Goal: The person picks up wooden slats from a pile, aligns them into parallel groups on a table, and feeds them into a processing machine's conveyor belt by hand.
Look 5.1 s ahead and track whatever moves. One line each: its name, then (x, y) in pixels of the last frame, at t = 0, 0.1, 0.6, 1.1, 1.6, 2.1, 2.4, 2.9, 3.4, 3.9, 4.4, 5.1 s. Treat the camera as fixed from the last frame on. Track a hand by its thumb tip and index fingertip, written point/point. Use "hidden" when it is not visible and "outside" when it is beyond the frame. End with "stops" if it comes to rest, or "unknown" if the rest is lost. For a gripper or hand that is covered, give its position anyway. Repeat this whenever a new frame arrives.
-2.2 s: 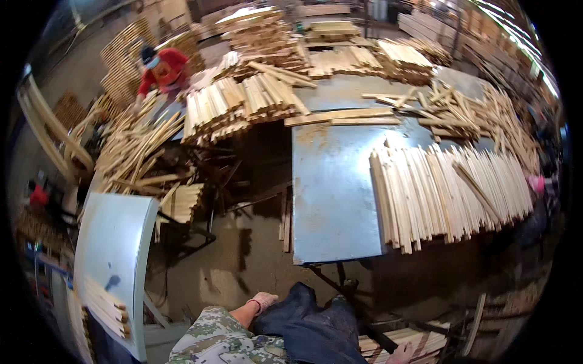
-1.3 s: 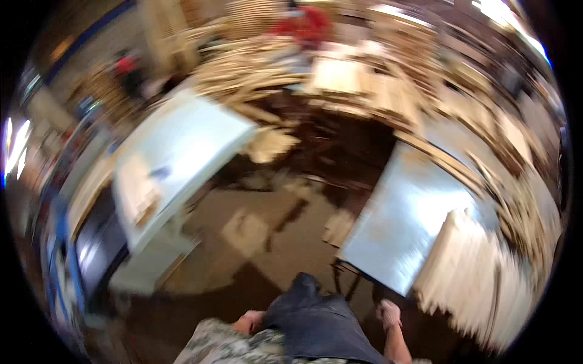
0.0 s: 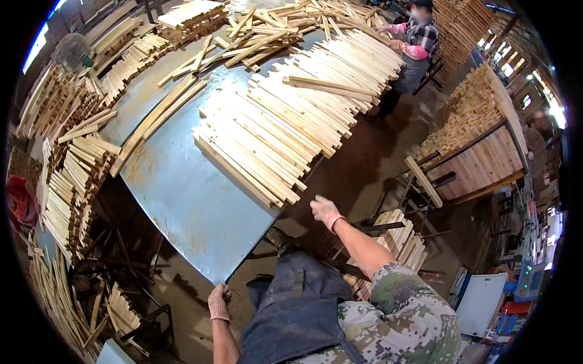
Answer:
bundle of wooden slats: (251, 159) (251, 159) (255, 156) (246, 155) (234, 159) (234, 163) (232, 188) (245, 251) (247, 255) (228, 263) (146, 326) outside
left hand: (222, 284)/(223, 291) (224, 270)/(225, 277) (259, 204)/(251, 202) (242, 203)/(237, 202) (222, 205)/(217, 205) (213, 189)/(203, 189) (215, 221)/(205, 221) (229, 284)/(230, 280) (231, 282)/(240, 286) (228, 294)/(229, 290) outside/(172, 362) outside
right hand: (314, 198)/(314, 205) (314, 179)/(315, 185) (317, 150)/(316, 164) (304, 168)/(297, 176) (286, 174)/(288, 173) (262, 152)/(261, 148) (266, 181)/(264, 174) (286, 242)/(282, 236) (282, 240)/(279, 241) (268, 237)/(266, 241) (145, 302)/(149, 303) outside

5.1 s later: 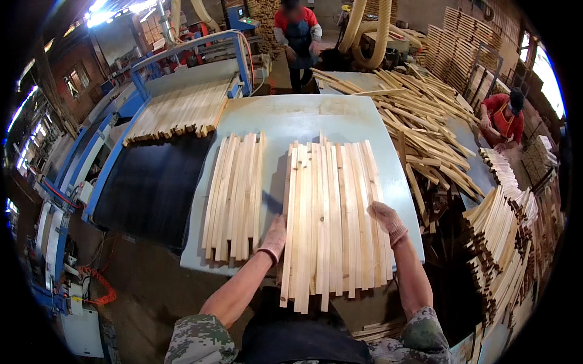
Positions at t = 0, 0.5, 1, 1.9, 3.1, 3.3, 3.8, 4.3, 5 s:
bundle of wooden slats: (332, 218) (325, 191) (322, 191) (289, 185) stops
small bundle of wooden slats: (235, 196) (235, 196) (236, 199) (221, 191) (223, 187) stops
left hand: (290, 215)/(288, 215) (275, 193)/(270, 193) (221, 191)/(205, 187) (226, 182)/(207, 178) (222, 182)/(206, 179) stops
right hand: (374, 207)/(369, 204) (362, 168)/(354, 173) (355, 173)/(362, 187) (339, 167)/(334, 167) (347, 173)/(340, 169) (348, 172)/(341, 169) (345, 173)/(343, 182) (343, 176)/(338, 172) (344, 176)/(338, 173)

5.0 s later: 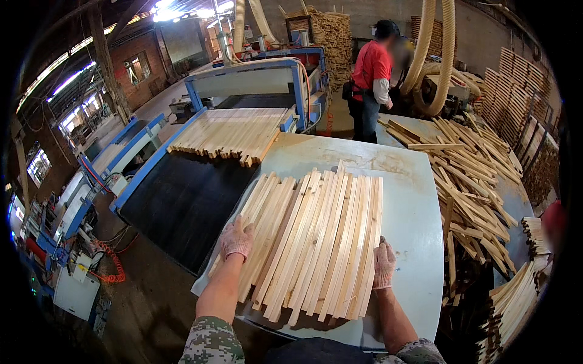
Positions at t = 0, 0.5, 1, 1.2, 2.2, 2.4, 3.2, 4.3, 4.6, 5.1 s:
bundle of wooden slats: (323, 241) (329, 243) (329, 244) (326, 243) (314, 233) (320, 226) (327, 211) (393, 214) (416, 244) (393, 232)
small bundle of wooden slats: (258, 229) (259, 231) (259, 231) (258, 232) (254, 221) (259, 218) (264, 197) (303, 199) stops
left hand: (251, 225)/(238, 217) (251, 226)/(238, 216) (253, 225)/(240, 216) (253, 225)/(239, 216) (259, 222)/(245, 209) (256, 221)/(242, 209) (283, 213)/(270, 209) (353, 228)/(345, 221) (385, 255)/(375, 244) (365, 241)/(349, 234)
right hand: (381, 245)/(377, 240) (381, 245)/(375, 245) (383, 242)/(376, 248) (380, 241)/(375, 251) (368, 248)/(368, 254) (360, 244)/(361, 248) (347, 233)/(355, 235) (398, 249)/(403, 241) (425, 268)/(429, 263) (404, 251)/(412, 253)

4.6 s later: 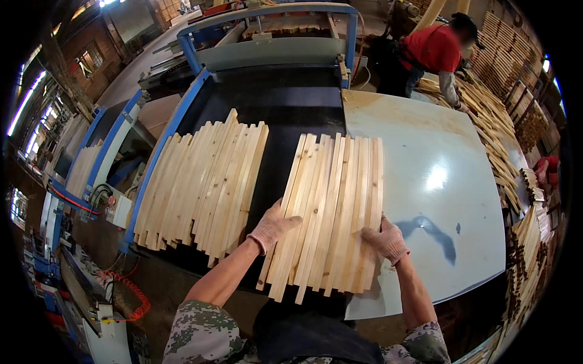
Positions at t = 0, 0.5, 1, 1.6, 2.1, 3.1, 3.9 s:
bundle of wooden slats: (328, 214) (289, 199) (288, 195) (316, 223) (316, 223) hidden hidden
left hand: (299, 218)/(292, 201) (268, 205)/(252, 196) (254, 221)/(251, 206) (363, 280)/(367, 273) (428, 328)/(428, 326) (496, 297)/(491, 298) (519, 237)/(516, 236)
right hand: (362, 229)/(376, 214) (331, 207)/(350, 202) (322, 219)/(344, 204) (393, 313)/(400, 306) (368, 355)/(365, 354) (439, 331)/(437, 331) (524, 266)/(526, 270)

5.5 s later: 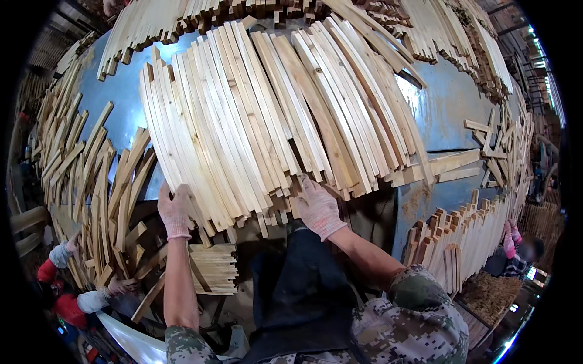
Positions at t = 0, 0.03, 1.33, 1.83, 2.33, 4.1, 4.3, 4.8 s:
bundle of wooden slats: (219, 132) (218, 131) (231, 167) (250, 197) (258, 221) outside outside outside
left hand: (181, 186)/(172, 176) (181, 186)/(171, 176) (213, 225)/(200, 208) (209, 234)/(213, 226) (210, 252)/(226, 241) outside outside outside
right hand: (299, 199)/(307, 175) (298, 196)/(305, 171) (305, 203)/(310, 190) (309, 211)/(311, 200) (313, 238)/(315, 212) outside outside outside

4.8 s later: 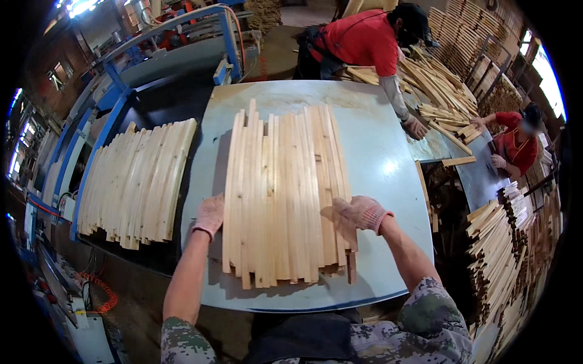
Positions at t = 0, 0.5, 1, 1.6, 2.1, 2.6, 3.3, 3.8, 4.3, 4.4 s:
bundle of wooden slats: (287, 196) (299, 192) (277, 190) stops
single wooden slat: (231, 191) (237, 190) (190, 176) (181, 180) (181, 180) (181, 180) (181, 180) hidden hidden hidden
left hand: (228, 202)/(226, 196) (240, 210)/(241, 201) (193, 193)/(187, 179) (162, 206)/(151, 187) (90, 225)/(81, 217) (73, 216)/(64, 209) (101, 263)/(113, 265) (169, 293)/(172, 294) (183, 293)/(186, 295) (182, 297)/(185, 299)
right hand: (334, 202)/(347, 206) (361, 203)/(373, 197) (277, 222)/(293, 197) (219, 234)/(229, 213) (213, 192)/(226, 181) (216, 185)/(225, 171) (205, 187)/(219, 175) (206, 184)/(218, 177) (223, 175)/(237, 166) (215, 175)/(226, 167)

